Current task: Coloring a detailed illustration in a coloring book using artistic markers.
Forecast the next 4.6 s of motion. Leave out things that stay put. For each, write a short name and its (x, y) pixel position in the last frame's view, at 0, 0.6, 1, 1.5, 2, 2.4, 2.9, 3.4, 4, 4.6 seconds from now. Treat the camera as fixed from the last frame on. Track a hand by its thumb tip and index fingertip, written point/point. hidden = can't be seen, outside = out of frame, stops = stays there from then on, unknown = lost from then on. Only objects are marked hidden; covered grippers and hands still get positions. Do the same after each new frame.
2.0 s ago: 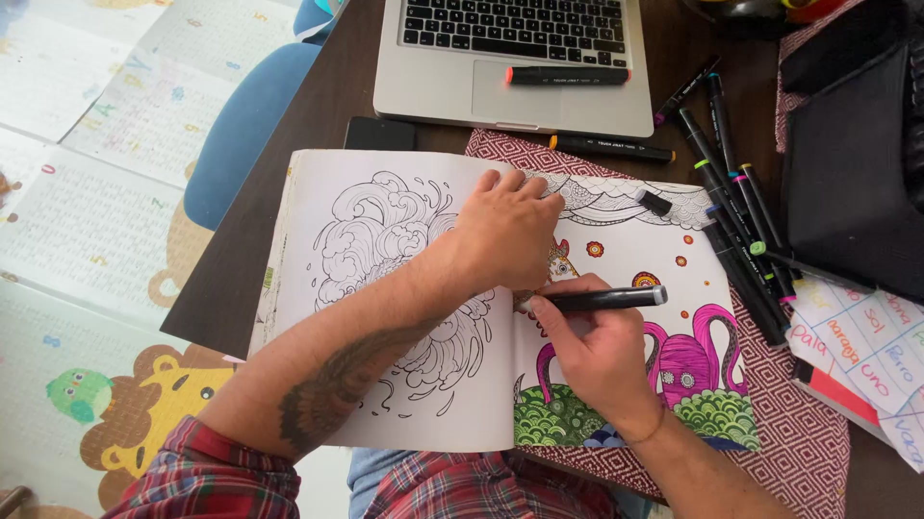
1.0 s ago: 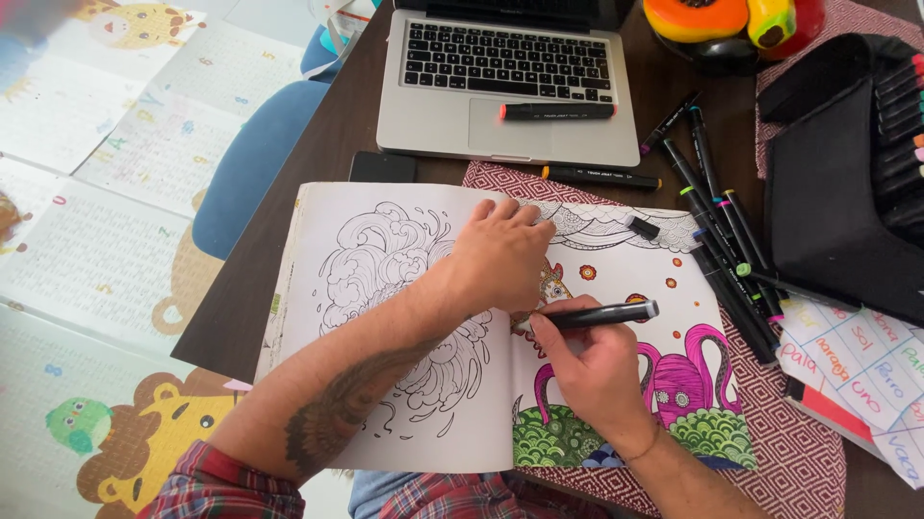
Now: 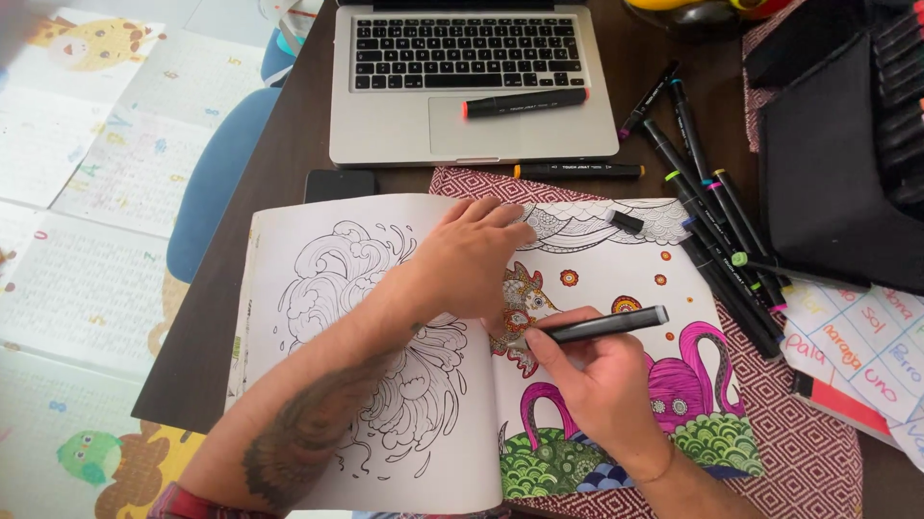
black marker with gray ends: (596, 327) (617, 320) (611, 339) (606, 338) stops
left hand: (489, 327)/(528, 239) (497, 326)/(536, 240) (504, 332)/(542, 261) (502, 332)/(540, 263) stops
right hand: (533, 341)/(537, 333) (554, 329)/(556, 323) (554, 344)/(554, 331) (543, 341)/(548, 341) stops

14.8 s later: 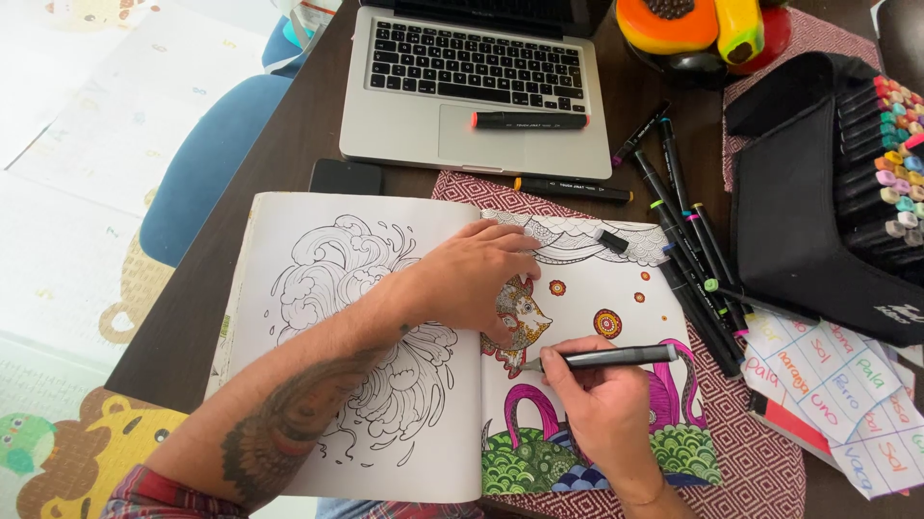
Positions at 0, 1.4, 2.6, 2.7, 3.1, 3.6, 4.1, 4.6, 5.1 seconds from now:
black marker with gray ends: (602, 359) (603, 357) (606, 353) (606, 353) (606, 349) (607, 348) (606, 350) (618, 350) (587, 346)
right hand: (548, 357)/(551, 359) (552, 355)/(553, 356) (552, 352)/(554, 351) (552, 352)/(554, 351) (554, 346)/(554, 346) (555, 344)/(556, 344) (553, 348)/(552, 349) (573, 345)/(568, 338) (530, 351)/(532, 345)

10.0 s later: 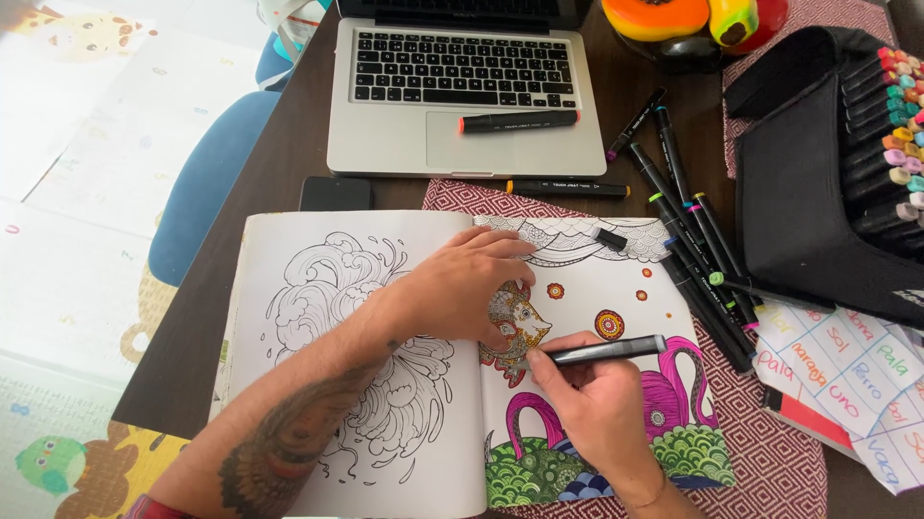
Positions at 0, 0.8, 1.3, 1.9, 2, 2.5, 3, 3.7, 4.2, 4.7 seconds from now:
right hand: (535, 360)/(539, 359) (537, 358)/(541, 357) (538, 358)/(542, 357) (538, 358)/(541, 355) (539, 356)/(542, 355) (537, 364)/(541, 363) (535, 364)/(541, 361) (554, 361)/(553, 346) (532, 363)/(540, 363) (528, 359)/(534, 356)

